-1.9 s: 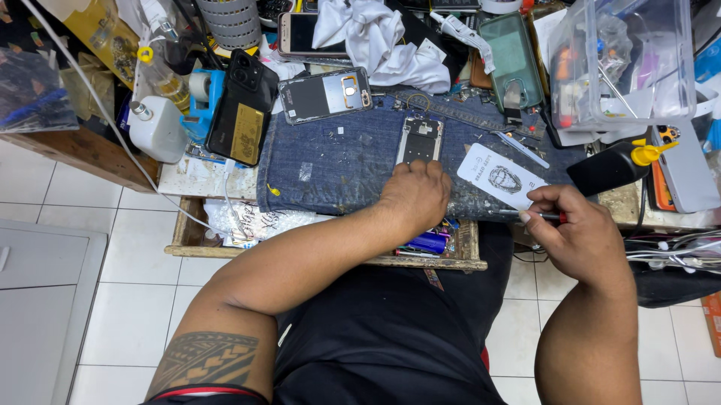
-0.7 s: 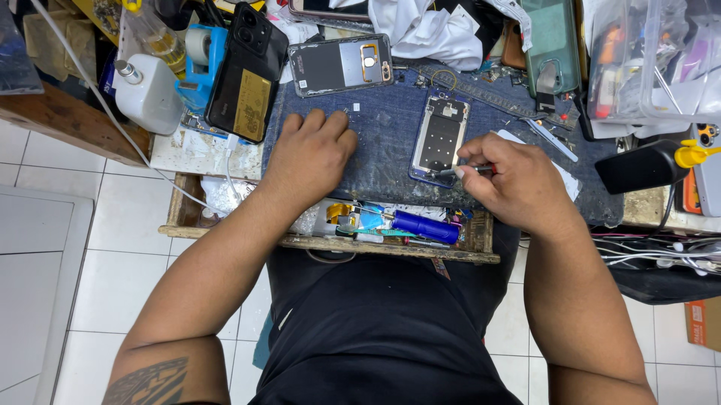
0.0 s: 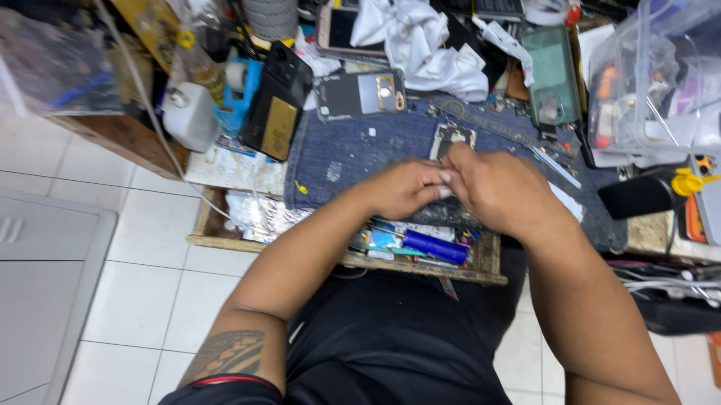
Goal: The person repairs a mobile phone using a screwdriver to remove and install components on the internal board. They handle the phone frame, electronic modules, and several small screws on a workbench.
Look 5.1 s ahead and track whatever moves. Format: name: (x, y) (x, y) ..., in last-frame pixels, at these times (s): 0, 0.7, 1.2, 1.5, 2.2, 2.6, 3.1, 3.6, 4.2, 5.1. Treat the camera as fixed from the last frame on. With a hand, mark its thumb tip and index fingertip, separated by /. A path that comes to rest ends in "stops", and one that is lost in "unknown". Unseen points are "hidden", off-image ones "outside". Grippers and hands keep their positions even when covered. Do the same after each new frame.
blue phone frame with exposed interior: (451, 152) (456, 165) (461, 158) (459, 158) (459, 158) (466, 162) (470, 167) (466, 168) stops
left hand: (448, 195)/(457, 193) (455, 204)/(458, 180) (461, 202)/(462, 185) (458, 201)/(462, 183) (452, 198)/(452, 184) (452, 196)/(453, 185) (429, 204)/(443, 187) (439, 214)/(444, 189) (444, 211)/(444, 192) (414, 178)/(420, 167)
right hand: (448, 177)/(455, 166) (455, 179)/(473, 158) (468, 181)/(484, 165) (467, 182)/(485, 164) (454, 190)/(475, 161) (451, 188)/(473, 154) (462, 190)/(479, 153) (456, 189)/(482, 152) (470, 186)/(504, 152) (452, 185)/(481, 156)

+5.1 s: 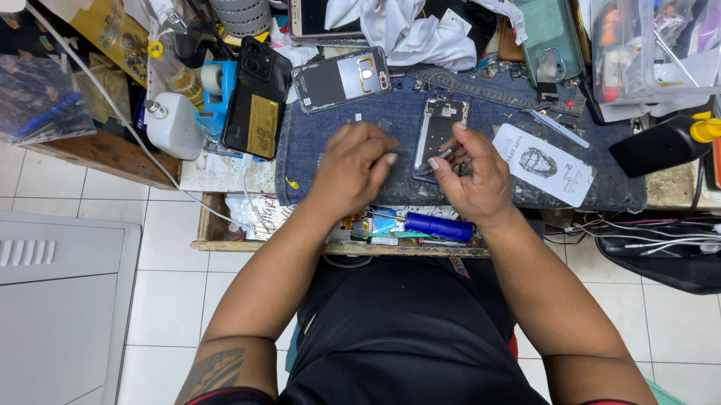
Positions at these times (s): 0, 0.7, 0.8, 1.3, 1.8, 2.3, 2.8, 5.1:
small precision screwdriver: (446, 153) hidden hidden hidden hidden (441, 164) (442, 163) (502, 123)
left hand: (390, 160)/(395, 147) (424, 176)/(424, 161) (425, 175)/(426, 165) (420, 176)/(420, 162) (397, 154)/(404, 148) (396, 154)/(403, 150) (402, 164)/(411, 153) outside
right hand: (433, 162)/(454, 127) (420, 164)/(421, 138) (424, 165)/(421, 142) (413, 163)/(414, 137) (434, 166)/(416, 142) (438, 170)/(424, 144) (447, 168)/(445, 150) (523, 125)/(532, 121)

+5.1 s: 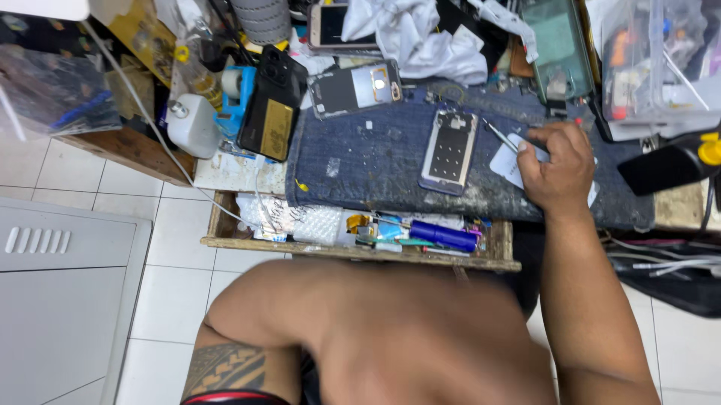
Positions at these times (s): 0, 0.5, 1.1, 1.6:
blue phone frame with exposed interior: (449, 151) (463, 153) (462, 113) (468, 121)
small precision screwdriver: (505, 139) (513, 146) (493, 139) (486, 142)
left hand: outside (478, 174)/(439, 99) (458, 137)/(456, 109) (454, 147)/(462, 110)
right hand: (525, 142)/(534, 138) (538, 147)/(546, 143) (494, 151)/(500, 142) (492, 157)/(501, 123)

